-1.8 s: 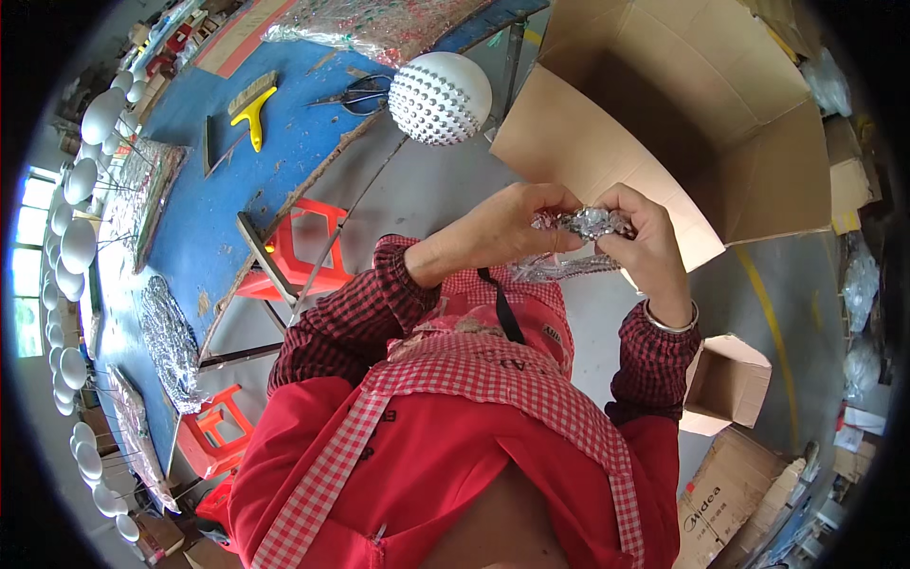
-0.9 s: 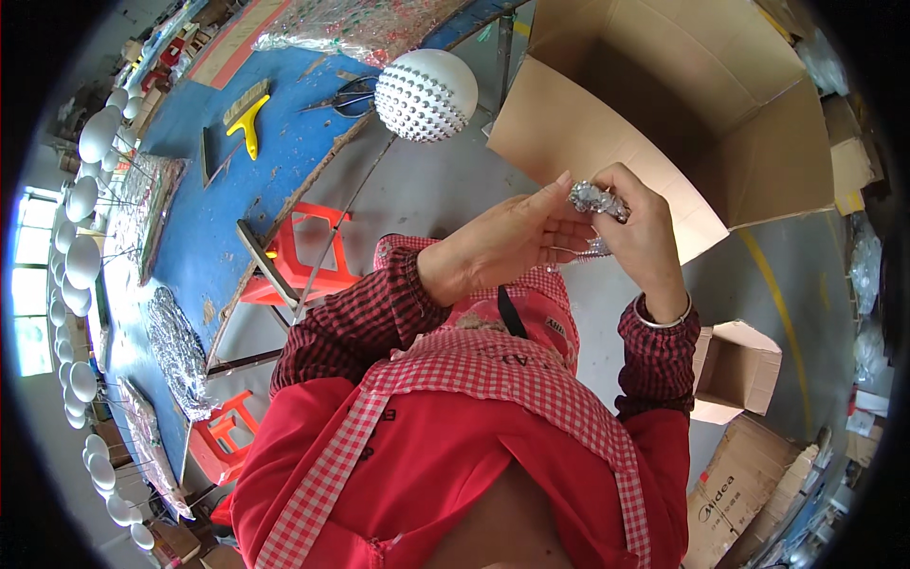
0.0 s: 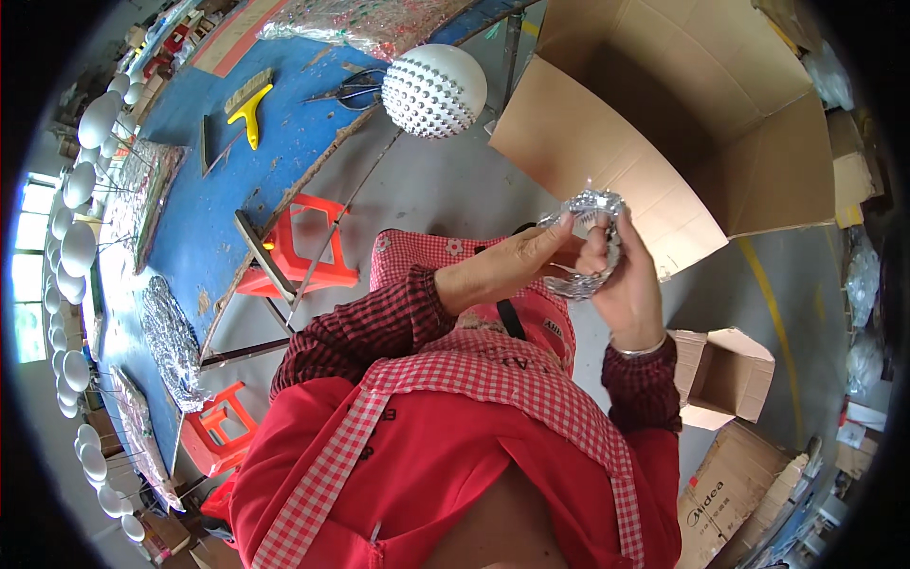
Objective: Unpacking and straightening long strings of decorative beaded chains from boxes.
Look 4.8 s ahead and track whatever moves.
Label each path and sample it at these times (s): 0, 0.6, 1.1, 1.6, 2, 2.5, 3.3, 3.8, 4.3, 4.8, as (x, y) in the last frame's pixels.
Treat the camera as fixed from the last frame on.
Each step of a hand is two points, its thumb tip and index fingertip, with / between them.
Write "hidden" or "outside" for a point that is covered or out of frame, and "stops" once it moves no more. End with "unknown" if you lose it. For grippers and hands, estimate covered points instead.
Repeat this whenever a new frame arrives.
bundle of silver beaded chains: (591, 228) (541, 243) (539, 251) (543, 234) (527, 232) (461, 217) (466, 232) (477, 252) (463, 249) (457, 251)
white ribbon tie: hidden (548, 195) (535, 219) (520, 247) (529, 194) (496, 175) (476, 181) (486, 221) (475, 213) (472, 213)
left hand: (567, 215)/(595, 253) (546, 193)/(580, 221) (507, 306)/(504, 293) (516, 241)/(529, 260) (514, 173)/(522, 220) (474, 141)/(478, 212) (444, 161)/(495, 210) (460, 215)/(488, 236) (461, 218)/(475, 234) (452, 216)/(475, 231)
right hand: (630, 212)/(607, 220) (522, 296)/(511, 272) (593, 219)/(553, 211) (551, 253)/(536, 201) (542, 271)/(531, 264) (506, 270)/(519, 253) (563, 264)/(567, 243) (663, 282)/(662, 273) (556, 309)/(551, 312) (487, 276)/(482, 265)

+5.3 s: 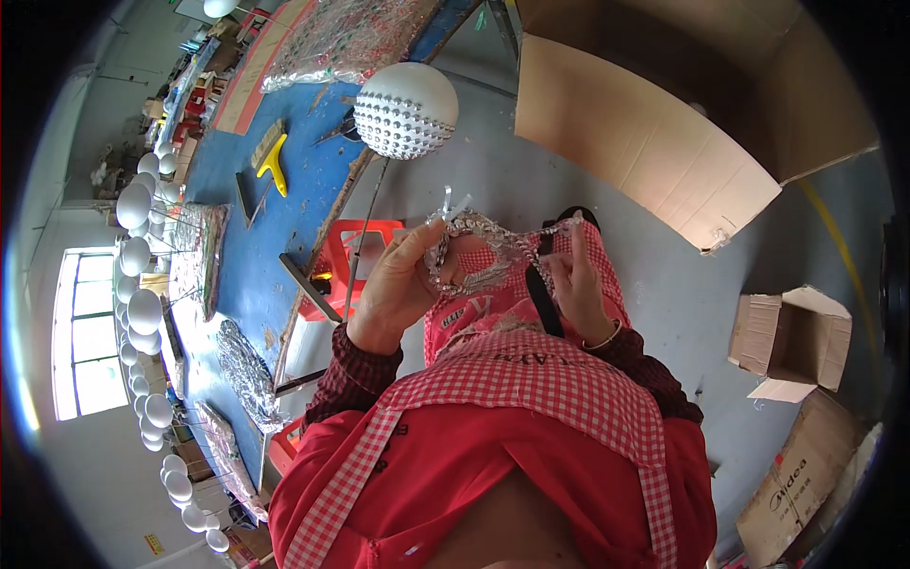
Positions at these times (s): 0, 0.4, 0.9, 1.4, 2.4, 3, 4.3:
bundle of silver beaded chains: (472, 250) (478, 238) (471, 226) (477, 224) (493, 260) (503, 264) (510, 283)
white ribbon tie: (449, 212) (438, 201) (435, 193) (434, 186) (476, 229) (491, 230) (519, 270)
left hand: (429, 222)/(455, 231) (420, 208)/(452, 212) (421, 199)/(453, 194) (418, 194)/(452, 187) (450, 235)/(482, 237) (455, 222)/(514, 229) (491, 253)/(528, 291)
right hand: (553, 260)/(576, 221) (564, 269)/(602, 227) (567, 273)/(586, 235) (593, 243)/(571, 223) (616, 189)/(617, 172) (611, 319)/(609, 312) (547, 253)/(545, 253)

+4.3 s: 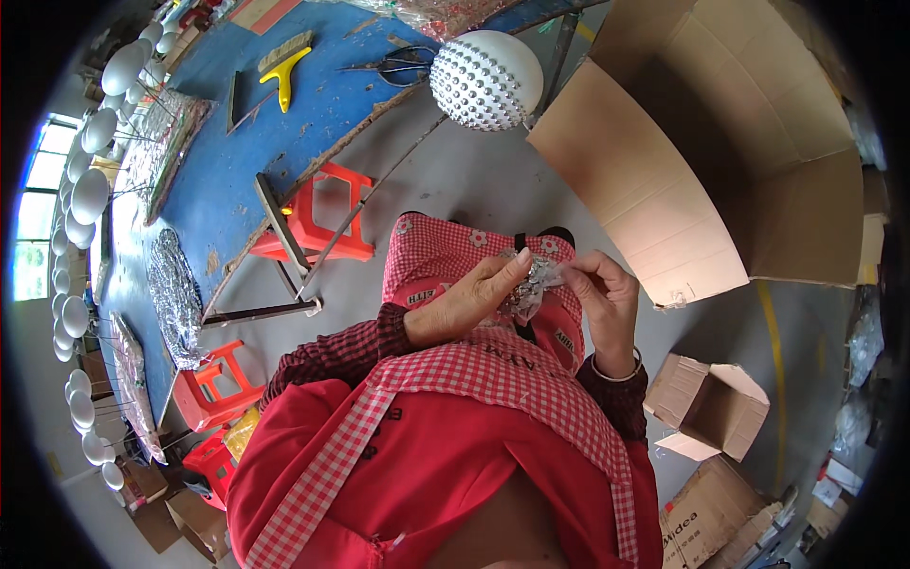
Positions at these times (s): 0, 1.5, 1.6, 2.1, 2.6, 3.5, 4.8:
bundle of silver beaded chains: (529, 287) (528, 295) (529, 295) (525, 291) (523, 250) (585, 255) (611, 255)
white ribbon tie: (540, 277) (563, 302) (563, 304) (620, 283) (552, 334) (715, 415) (704, 392)
left hand: (529, 254)/(537, 299) (533, 268)/(536, 315) (534, 271)/(537, 317) (529, 275)/(544, 314) (520, 260)/(535, 253) (574, 208)/(592, 202) (607, 222)/(613, 217)
right hand: (570, 271)/(566, 270) (567, 276)/(565, 269) (563, 282)/(559, 275) (697, 260)/(687, 256) (644, 380)/(631, 380) (726, 441)/(723, 436) (724, 448)/(724, 452)

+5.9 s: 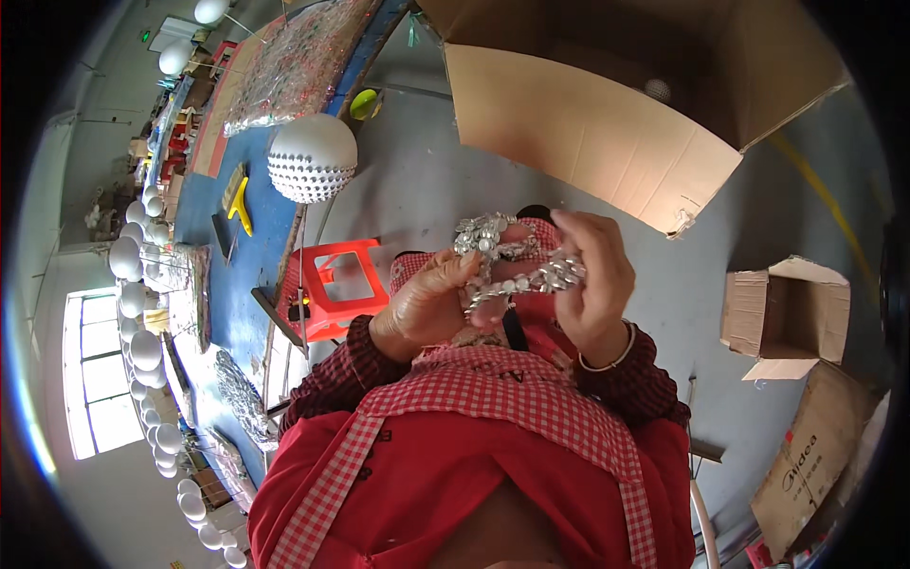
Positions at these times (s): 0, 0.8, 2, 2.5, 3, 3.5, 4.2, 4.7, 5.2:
bundle of silver beaded chains: (505, 262) (393, 146) (348, 109) (315, 103) (303, 151) (311, 141) (573, 265) (740, 216) hidden
left hand: (464, 244)/(518, 229) (204, 114)/(309, 26) unknown
right hand: (561, 262)/(561, 213) (725, 358)/(728, 343) (566, 290)/(574, 265) (558, 263)/(561, 254) (578, 245)/(574, 246) (650, 255)/(653, 249) unknown

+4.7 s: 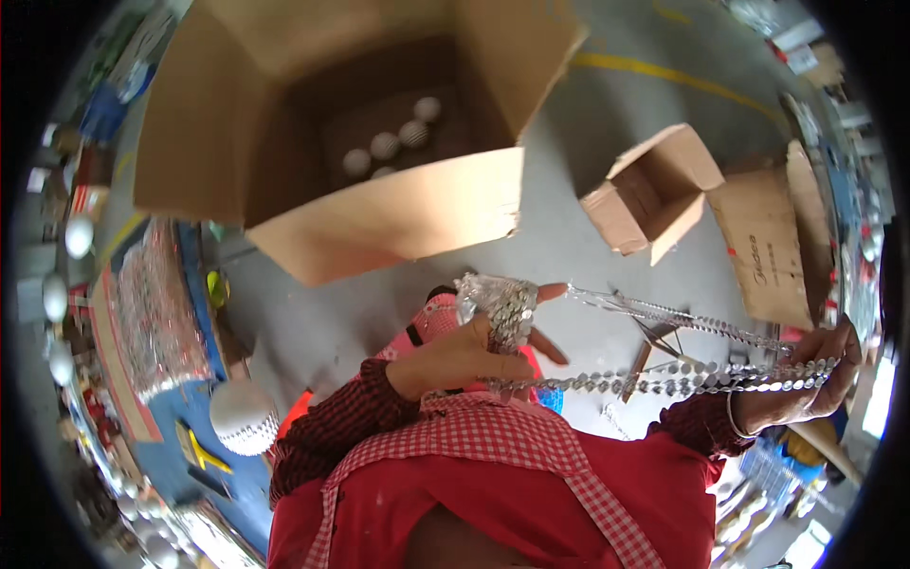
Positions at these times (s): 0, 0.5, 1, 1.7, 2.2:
bundle of silver beaded chains: (509, 316) (761, 293) hidden hidden hidden
left hand: (530, 376)/(549, 297) (637, 342)/(676, 264) unknown

